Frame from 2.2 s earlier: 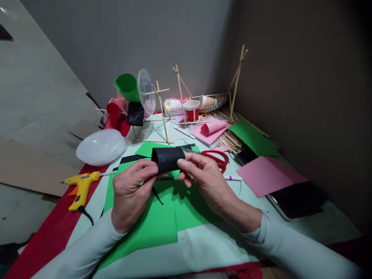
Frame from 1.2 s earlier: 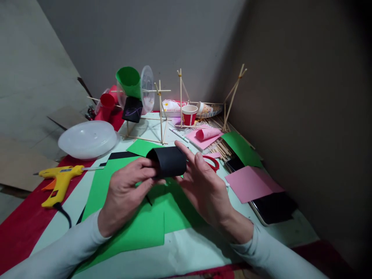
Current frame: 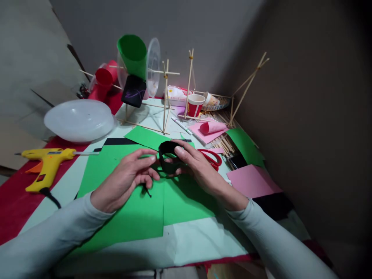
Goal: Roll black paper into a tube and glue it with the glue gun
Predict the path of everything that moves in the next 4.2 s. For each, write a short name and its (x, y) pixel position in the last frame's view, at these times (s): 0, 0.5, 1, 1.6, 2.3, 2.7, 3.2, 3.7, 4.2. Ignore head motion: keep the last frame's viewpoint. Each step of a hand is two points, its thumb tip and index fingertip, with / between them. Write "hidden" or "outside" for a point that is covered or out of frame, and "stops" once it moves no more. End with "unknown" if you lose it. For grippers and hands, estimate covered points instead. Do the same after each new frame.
black paper tube: (170, 157) (169, 161) (173, 164) (173, 164) (174, 161) (168, 146) (167, 152) (172, 155) (175, 153)
left hand: (159, 157)/(158, 154) (168, 169)/(166, 170) (168, 172)/(173, 164) (166, 171)/(176, 169) (164, 165)/(171, 170) (156, 151)/(156, 153) (163, 155)/(155, 155) (169, 161)/(158, 156) (171, 162)/(161, 156)
right hand: (175, 146)/(167, 140) (173, 153)/(167, 152) (190, 160)/(181, 151) (180, 175)/(173, 161) (183, 177)/(174, 146) (203, 142)/(197, 139) (171, 171)/(174, 162) (177, 164)/(183, 153) (184, 158)/(187, 154)

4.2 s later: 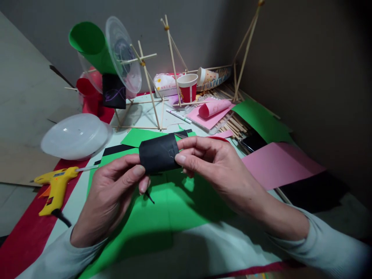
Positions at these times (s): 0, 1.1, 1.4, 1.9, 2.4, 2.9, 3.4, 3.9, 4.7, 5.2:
black paper tube: (159, 153) (156, 161) (158, 166) (162, 160) (163, 158) (159, 158) (158, 159) (162, 154) (158, 160) (158, 160)
left hand: (153, 167)/(146, 160) (148, 160)/(144, 172) (149, 167)/(139, 184) (137, 156)/(141, 161) (145, 167)/(144, 165) (143, 166)/(139, 151) (143, 164)/(140, 152) (145, 161)/(144, 162) (147, 162)/(140, 172) (147, 165)/(143, 175)
right hand: (169, 159)/(176, 152) (166, 166)/(173, 167) (160, 171)/(176, 176) (169, 162)/(182, 170) (168, 160)/(182, 172) (162, 165)/(177, 178) (162, 168)/(178, 184) (165, 160)/(181, 174) (154, 173)/(178, 180) (166, 157)/(173, 171)

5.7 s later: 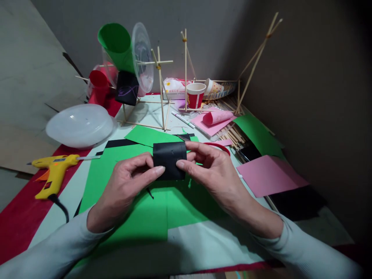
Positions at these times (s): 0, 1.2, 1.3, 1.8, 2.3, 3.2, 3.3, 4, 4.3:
left hand: (162, 167)/(149, 181) (159, 167)/(147, 189) (158, 166)/(148, 188) (159, 173)/(150, 192) (164, 174)/(157, 191) (163, 172)/(155, 191) (163, 172)/(155, 191) (160, 164)/(145, 183) (163, 167)/(147, 186)
right hand: (173, 165)/(178, 147) (172, 160)/(176, 164) (173, 160)/(175, 164) (179, 164)/(177, 163) (180, 165)/(180, 165) (180, 164)/(177, 161) (180, 165)/(178, 163) (176, 154)/(181, 166) (177, 153)/(184, 166)

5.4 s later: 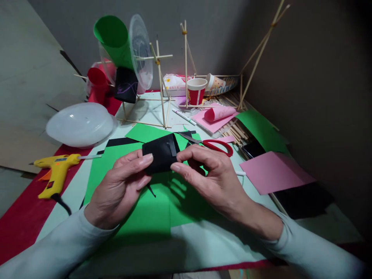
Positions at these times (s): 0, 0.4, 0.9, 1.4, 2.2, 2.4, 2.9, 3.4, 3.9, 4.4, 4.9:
black paper tube: (161, 153) (165, 156) (184, 183) (184, 180) (189, 170) (192, 176) (186, 161) (186, 167) (187, 166) (185, 167) (184, 166)
left hand: (157, 159)/(143, 159) (161, 162)/(141, 165) (178, 175)/(172, 177) (181, 173)/(177, 177) (188, 159)/(195, 155) (188, 157)/(192, 158) (178, 149)/(175, 147) (180, 153)/(179, 155) (179, 154)/(178, 157) (181, 147)/(179, 146) (177, 175)/(180, 177)
right hand: (170, 166)/(175, 169) (173, 167)/(183, 178) (184, 168)/(170, 172) (190, 164)/(184, 173) (197, 159)/(192, 160) (191, 155)/(193, 154) (226, 131)/(212, 133) (221, 138)/(210, 136) (208, 161)/(193, 156) (209, 154)/(197, 145) (211, 152)/(200, 145)

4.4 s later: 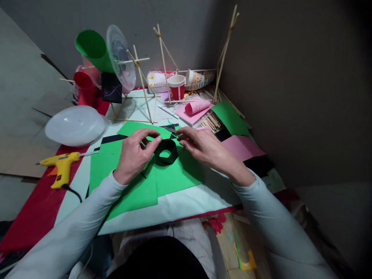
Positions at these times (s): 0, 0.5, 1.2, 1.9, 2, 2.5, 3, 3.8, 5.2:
black paper tube: (166, 153) (165, 152) (139, 138) (147, 139) (144, 136) (138, 133) (150, 136) (146, 144) (149, 146)
left hand: (160, 138)/(160, 137) (159, 159)/(162, 161) (130, 146)/(136, 141) (139, 151)/(139, 156) (138, 150)/(136, 154) (134, 142)/(128, 152) (128, 138)/(134, 139) (134, 147)/(132, 155) (144, 148)/(147, 161)
right hand: (183, 141)/(175, 136) (184, 140)/(177, 135) (145, 150)/(147, 146) (146, 147)/(148, 147) (152, 136)/(152, 142) (145, 146)/(147, 139) (157, 134)/(163, 140) (153, 142)/(163, 149) (155, 139)/(164, 149)

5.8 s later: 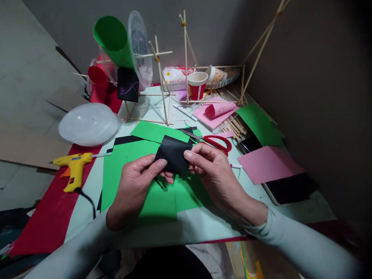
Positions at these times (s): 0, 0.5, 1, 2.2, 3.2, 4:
left hand: (168, 159)/(171, 174) (170, 160)/(175, 174) (172, 159)/(179, 169) (172, 159)/(174, 162) (179, 167)/(169, 155) (176, 166)/(170, 156)

